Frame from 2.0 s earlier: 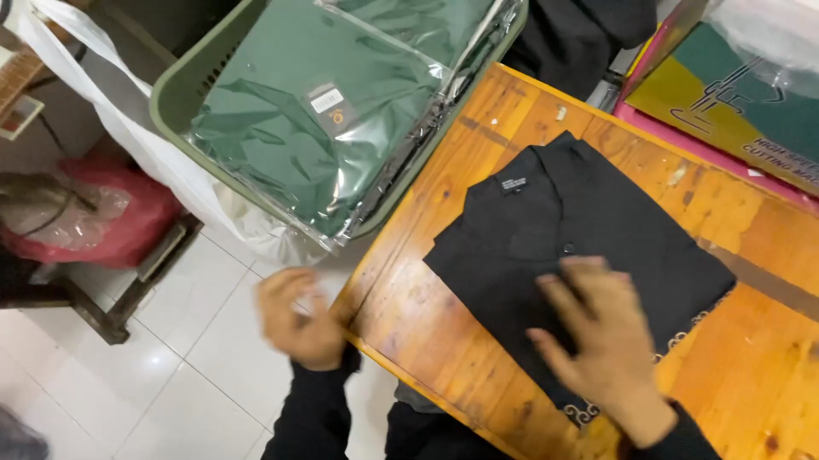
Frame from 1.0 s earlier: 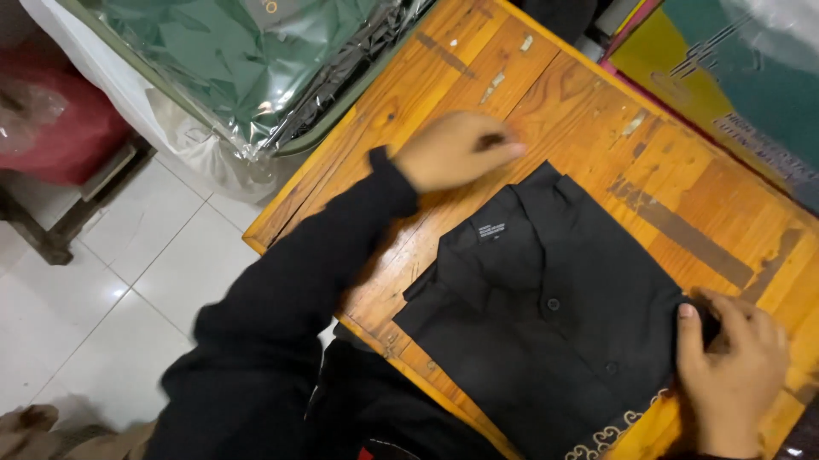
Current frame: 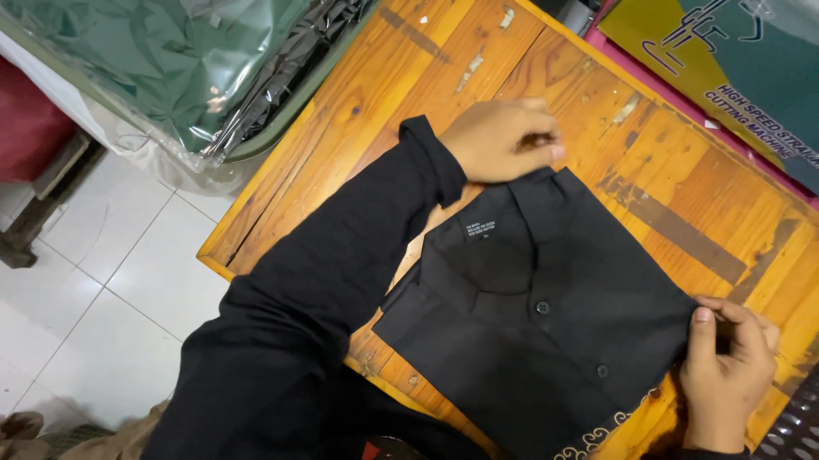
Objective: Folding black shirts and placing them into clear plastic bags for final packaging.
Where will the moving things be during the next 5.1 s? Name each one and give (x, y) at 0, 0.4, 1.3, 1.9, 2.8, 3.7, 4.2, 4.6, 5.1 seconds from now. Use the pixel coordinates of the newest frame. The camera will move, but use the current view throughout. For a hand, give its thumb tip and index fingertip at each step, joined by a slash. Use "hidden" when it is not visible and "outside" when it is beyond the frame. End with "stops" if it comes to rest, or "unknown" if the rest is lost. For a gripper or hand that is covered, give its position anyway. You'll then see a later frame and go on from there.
black shirt with gold pattern: (537, 319) (537, 315) (557, 303) (541, 284) (503, 230) (443, 206) (528, 254) (510, 255) (515, 264)
left hand: (561, 151)/(550, 153) (574, 169)/(553, 167) (556, 146)/(557, 122) (534, 259)/(554, 181) (529, 261)/(538, 189) (424, 203)/(446, 179) (530, 253)/(559, 190) (487, 180)/(490, 111) (461, 202)/(446, 141)
right hand: (705, 311)/(701, 301) (704, 311)/(700, 294) (777, 328)/(804, 277) (595, 335)/(654, 294) (464, 402)/(465, 312) (476, 392)/(469, 347) (737, 329)/(781, 302) (618, 306)/(658, 283) (648, 284)/(657, 260)

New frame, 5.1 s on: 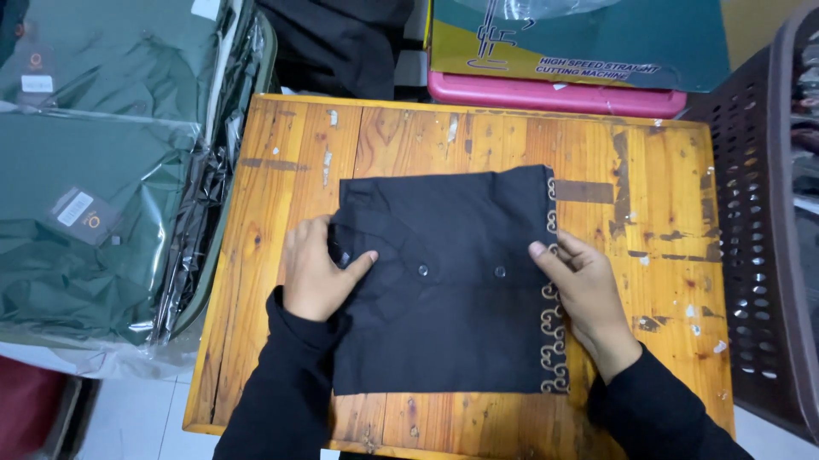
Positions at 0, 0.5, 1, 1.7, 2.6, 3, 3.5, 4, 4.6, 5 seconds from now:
black shirt with gold pattern: (445, 281) (470, 233) (445, 252) stops
left hand: (371, 260)/(334, 222) (331, 223)/(330, 231) (316, 299)/(343, 298) (438, 255)/(425, 196) (437, 256)/(425, 196) (437, 253)/(425, 194) (436, 258)/(458, 225) (438, 258)/(451, 215) stops
right hand: (534, 245)/(534, 222) (621, 213)/(614, 207) (570, 258)/(564, 248) (629, 223)/(612, 223) (551, 254)/(558, 254) (574, 252)/(567, 265) (577, 227)/(574, 248) (541, 235)/(563, 255) (577, 214)/(586, 198) (511, 229)/(516, 223)

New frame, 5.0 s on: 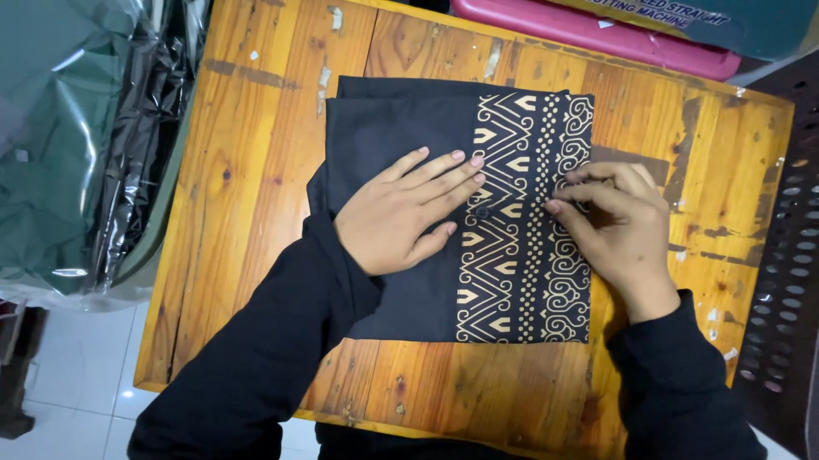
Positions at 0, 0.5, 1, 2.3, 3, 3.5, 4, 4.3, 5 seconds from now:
left hand: (457, 224)/(482, 176) (457, 223)/(476, 170) (456, 223)/(477, 170) (450, 225)/(488, 200) (452, 224)/(475, 177) (475, 236)/(474, 174) (445, 217)/(473, 176) (429, 214)/(467, 173) (321, 123)/(339, 157)
right hand: (549, 200)/(558, 194) (494, 178)/(512, 182) (563, 149)/(553, 177) (514, 212)/(516, 184) (494, 236)/(483, 214) (494, 228)/(491, 211) (497, 224)/(495, 214) (493, 226)/(491, 213) (611, 143)/(612, 118)

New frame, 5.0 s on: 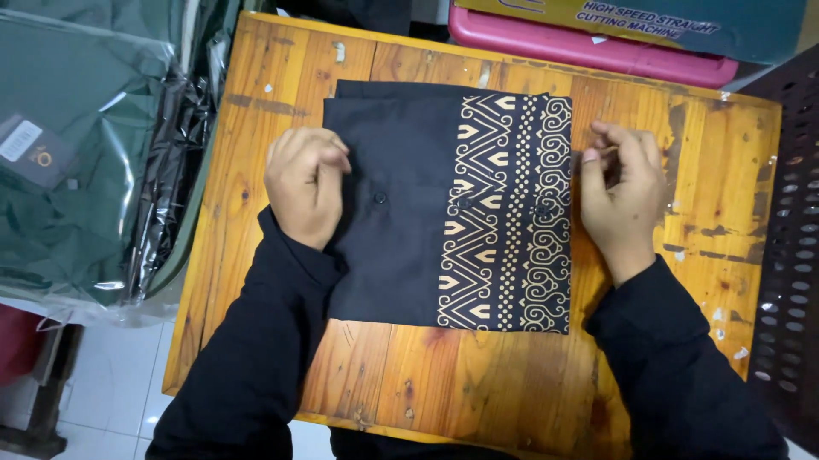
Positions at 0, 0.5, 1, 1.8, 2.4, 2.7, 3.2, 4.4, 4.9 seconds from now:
black shirt with gold pattern: (448, 208) (448, 208) (448, 208) (444, 211) (476, 162) (487, 281) (480, 297) (502, 251) (502, 251)
left hand: (324, 145)/(342, 175) (355, 151)/(311, 119) (358, 154)/(324, 133) (356, 173)/(326, 161) (331, 174)/(313, 153) (275, 277)/(312, 283) (401, 277)/(393, 199) outside outside
right hand: (596, 151)/(595, 128) (543, 170)/(567, 145) (520, 160)/(519, 166) (550, 196)/(573, 183) (600, 189)/(606, 167) (691, 287)/(649, 248) (556, 307)/(570, 243) outside outside

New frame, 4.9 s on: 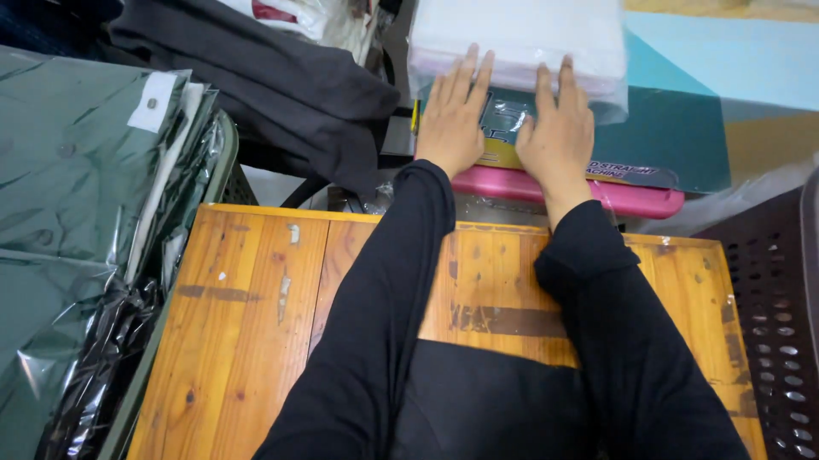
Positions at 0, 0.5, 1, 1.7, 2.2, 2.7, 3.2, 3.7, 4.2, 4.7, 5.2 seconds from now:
black shirt with gold pattern: (493, 411) (493, 411) (493, 411) (493, 411) (493, 411) (493, 411) outside outside outside outside outside
clear plastic bag: hidden hidden (511, 49) (510, 70) (515, 63) (481, 354) outside (282, 427) (282, 407) (306, 382) (332, 405)
left hand: (465, 123)/(492, 55) (445, 122)/(465, 60) (440, 98)/(451, 106) (435, 110)/(446, 115) (453, 108)/(456, 108) (340, 402)/(350, 386) outside outside outside/(421, 385) (431, 457)/(442, 397) outside/(457, 448)
right hand: (532, 117)/(543, 65) (532, 128)/(537, 96) (543, 117)/(547, 101) (546, 113)/(544, 109) (546, 127)/(541, 122) outside outside/(574, 430) outside outside/(541, 456) (480, 428)/(473, 384) (456, 454)/(447, 428)

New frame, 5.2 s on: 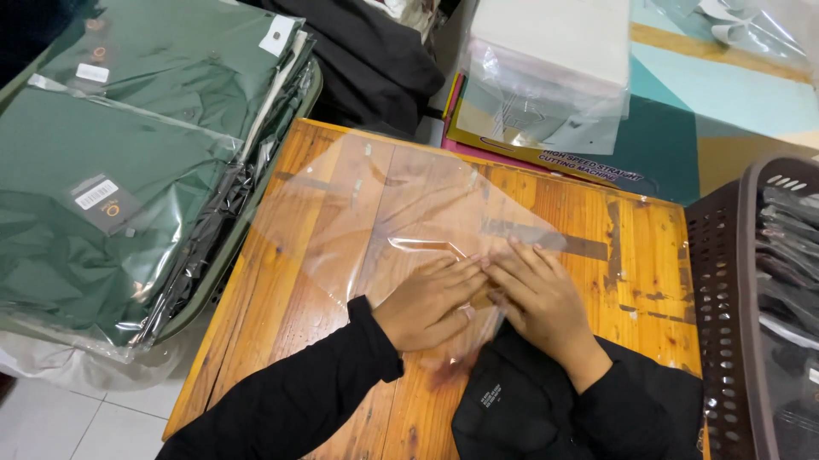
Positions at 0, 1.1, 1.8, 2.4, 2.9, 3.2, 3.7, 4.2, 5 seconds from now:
black shirt with gold pattern: (569, 411) (569, 411) (569, 411) (569, 411) (570, 421) (571, 431) (559, 428) (549, 393) (550, 353)
clear plastic bag: (403, 243) (543, 270) (444, 254) (398, 239) (388, 223) (405, 230) (425, 243) (428, 244) (422, 238)
left hand: (473, 314)/(491, 277) (458, 372)/(474, 251) (352, 213)/(342, 212) (304, 195)/(267, 141) (461, 305)/(464, 261) (462, 306)/(476, 274) (467, 328)/(494, 298) (472, 369)/(498, 306) (433, 378)/(472, 303)
right hand: (485, 293)/(484, 267) (534, 287)/(535, 282) (539, 271)/(524, 269) (494, 313)/(492, 291) (535, 343)/(544, 327) (552, 356)/(550, 340) (524, 329)/(543, 291) (544, 279)/(592, 257) (463, 433)/(473, 376)

